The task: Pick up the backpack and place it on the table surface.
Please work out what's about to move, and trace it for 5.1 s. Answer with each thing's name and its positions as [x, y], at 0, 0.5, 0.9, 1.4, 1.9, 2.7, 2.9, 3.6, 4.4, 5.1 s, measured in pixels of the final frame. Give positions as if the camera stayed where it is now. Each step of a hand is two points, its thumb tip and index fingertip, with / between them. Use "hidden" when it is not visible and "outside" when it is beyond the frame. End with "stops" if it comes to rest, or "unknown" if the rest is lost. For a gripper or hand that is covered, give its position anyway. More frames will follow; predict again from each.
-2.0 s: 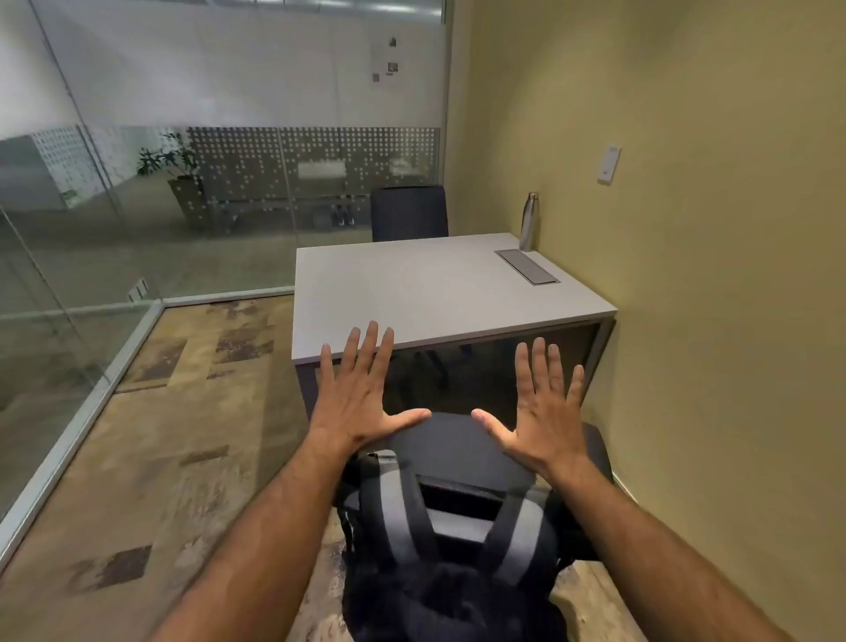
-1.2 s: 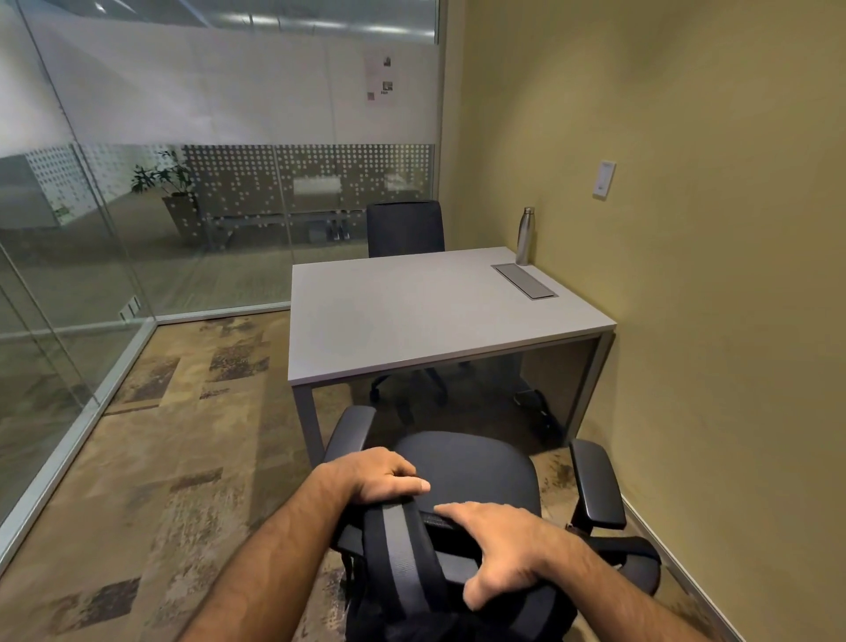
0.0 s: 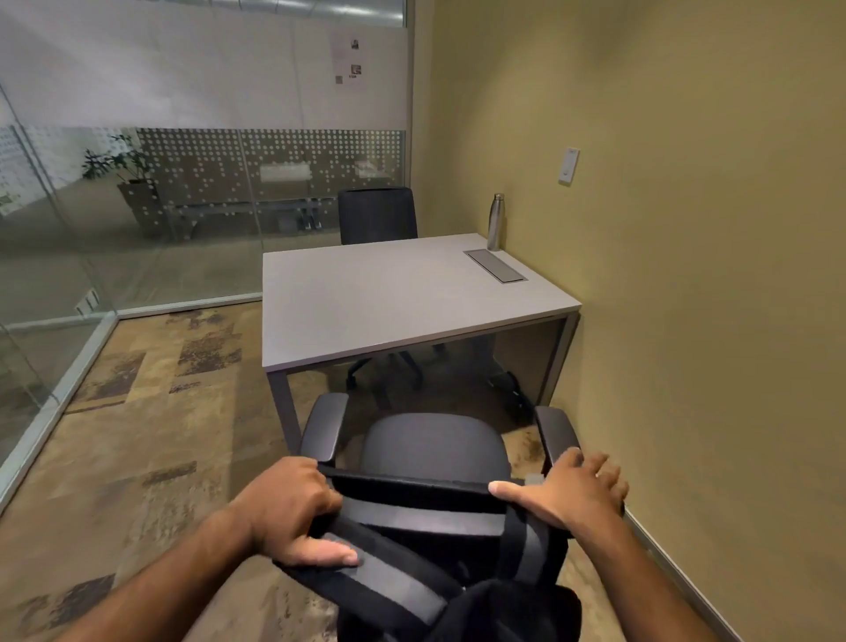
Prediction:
black backpack with gray stripes: [469, 606] outside outside outside outside outside outside outside [735, 256] [647, 220]
left hand: [356, 548]/[309, 519] outside/[454, 561] outside outside/[738, 626] outside outside outside [810, 272]/[772, 294] [675, 233]/[661, 233] [610, 188]/[601, 180]
right hand: [489, 476]/[578, 453] [587, 507]/[617, 499] [659, 571]/[656, 574] [707, 528]/[749, 536] [796, 422]/outside outside outside outside [751, 241]/[762, 238] [656, 192]/[665, 195]

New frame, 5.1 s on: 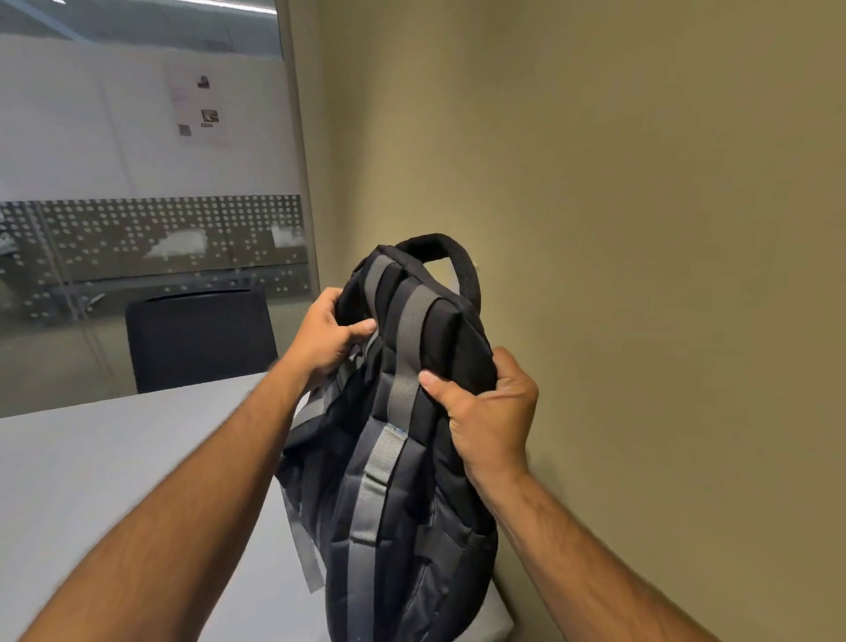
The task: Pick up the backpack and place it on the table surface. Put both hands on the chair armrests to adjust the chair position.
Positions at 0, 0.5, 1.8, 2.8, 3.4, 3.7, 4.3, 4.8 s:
black backpack with gray stripes: [394, 450] [383, 374] [159, 591] stops
left hand: [374, 324]/[362, 303] [388, 324]/[382, 305] [401, 351]/[382, 310] outside/[199, 575] outside unknown
right hand: [421, 372]/[455, 375] [401, 360]/[421, 361] [421, 354]/[464, 312] outside/[405, 572] outside unknown

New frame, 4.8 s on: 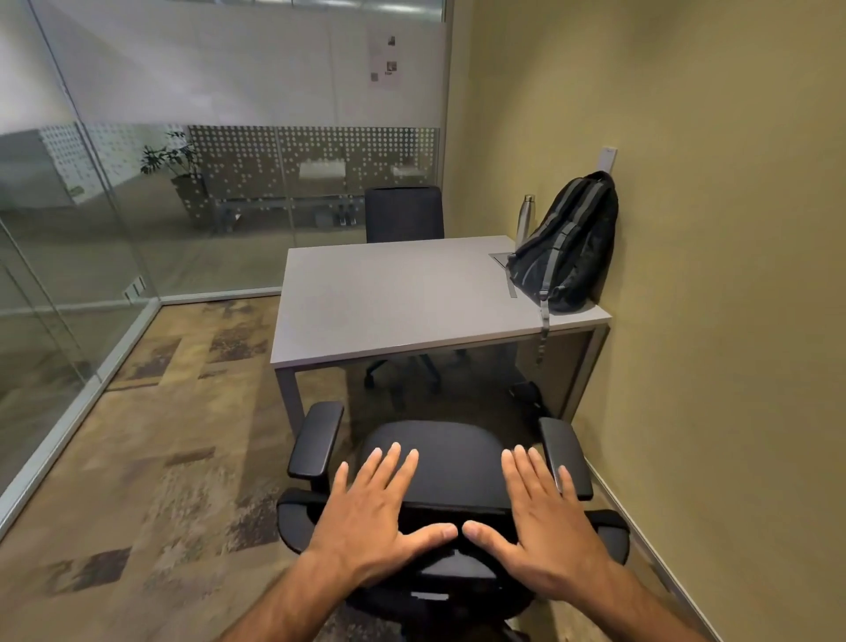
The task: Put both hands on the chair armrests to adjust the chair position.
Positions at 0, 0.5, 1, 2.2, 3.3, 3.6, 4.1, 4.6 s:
black office chair with armrests: [447, 500] [447, 500] [468, 520] [482, 426] [458, 372] stops
left hand: [453, 529]/[415, 445] [476, 586]/[428, 481] [496, 558]/[440, 469] [526, 414]/[468, 375] [479, 347]/[436, 325] [477, 357]/[429, 333] [481, 354]/[430, 327] [480, 355]/[429, 325]
right hand: [469, 526]/[506, 448] [488, 580]/[521, 481] [507, 549]/[530, 467] [528, 404]/[532, 364] [482, 344]/[489, 321] [480, 351]/[488, 327] [484, 349]/[490, 322] [481, 351]/[488, 318]

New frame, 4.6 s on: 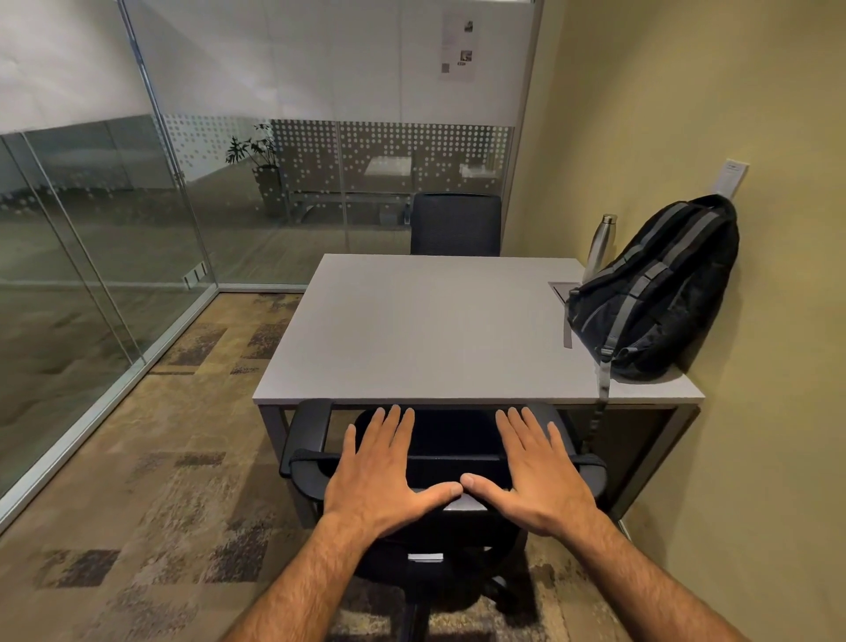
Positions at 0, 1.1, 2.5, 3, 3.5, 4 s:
black office chair with armrests: [447, 474] [425, 454] [457, 446] [458, 478] [488, 448] [488, 448]
left hand: [457, 485]/[405, 406] [529, 413]/[485, 367] [543, 430]/[543, 431] [542, 458]/[525, 453] [543, 415]/[515, 391] [505, 374]/[472, 337]
right hand: [464, 473]/[499, 407] [550, 401]/[589, 380] [554, 427]/[545, 430] [547, 454]/[558, 456] [542, 410]/[566, 394] [507, 363]/[528, 338]

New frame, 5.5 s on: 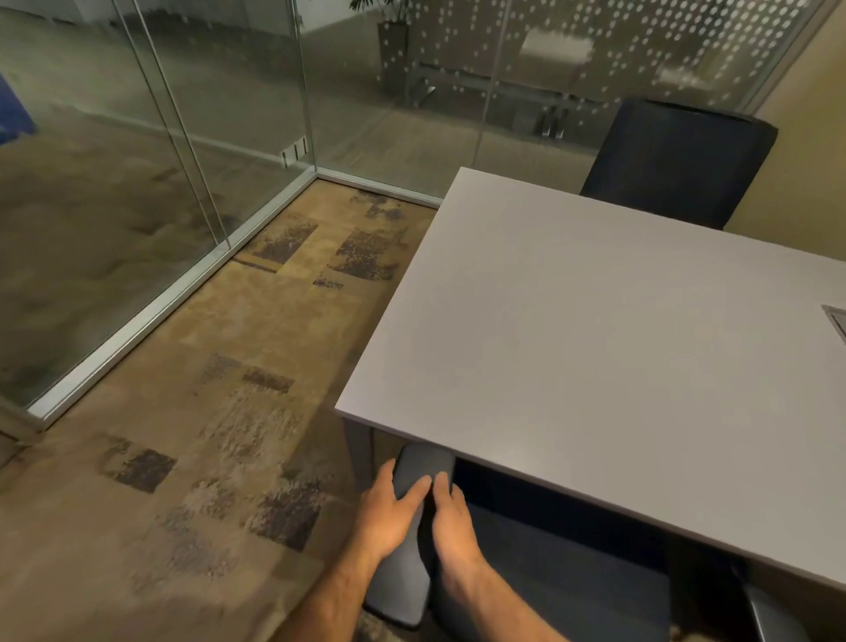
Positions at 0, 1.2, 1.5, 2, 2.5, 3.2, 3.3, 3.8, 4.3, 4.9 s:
black office chair with armrests: [555, 582] [527, 583] [517, 587] [514, 580] [514, 580] outside outside outside outside [599, 574]
left hand: [427, 479]/[399, 458] [400, 528]/[389, 521] [400, 525]/[370, 511] [457, 480]/[427, 427] [595, 542]/[522, 414] outside outside outside outside outside/[673, 472]
right hand: [436, 477]/[441, 485] [414, 523]/[408, 530] [414, 519]/[408, 537] [456, 475]/[487, 437] [595, 553]/[649, 449] outside outside outside outside outside

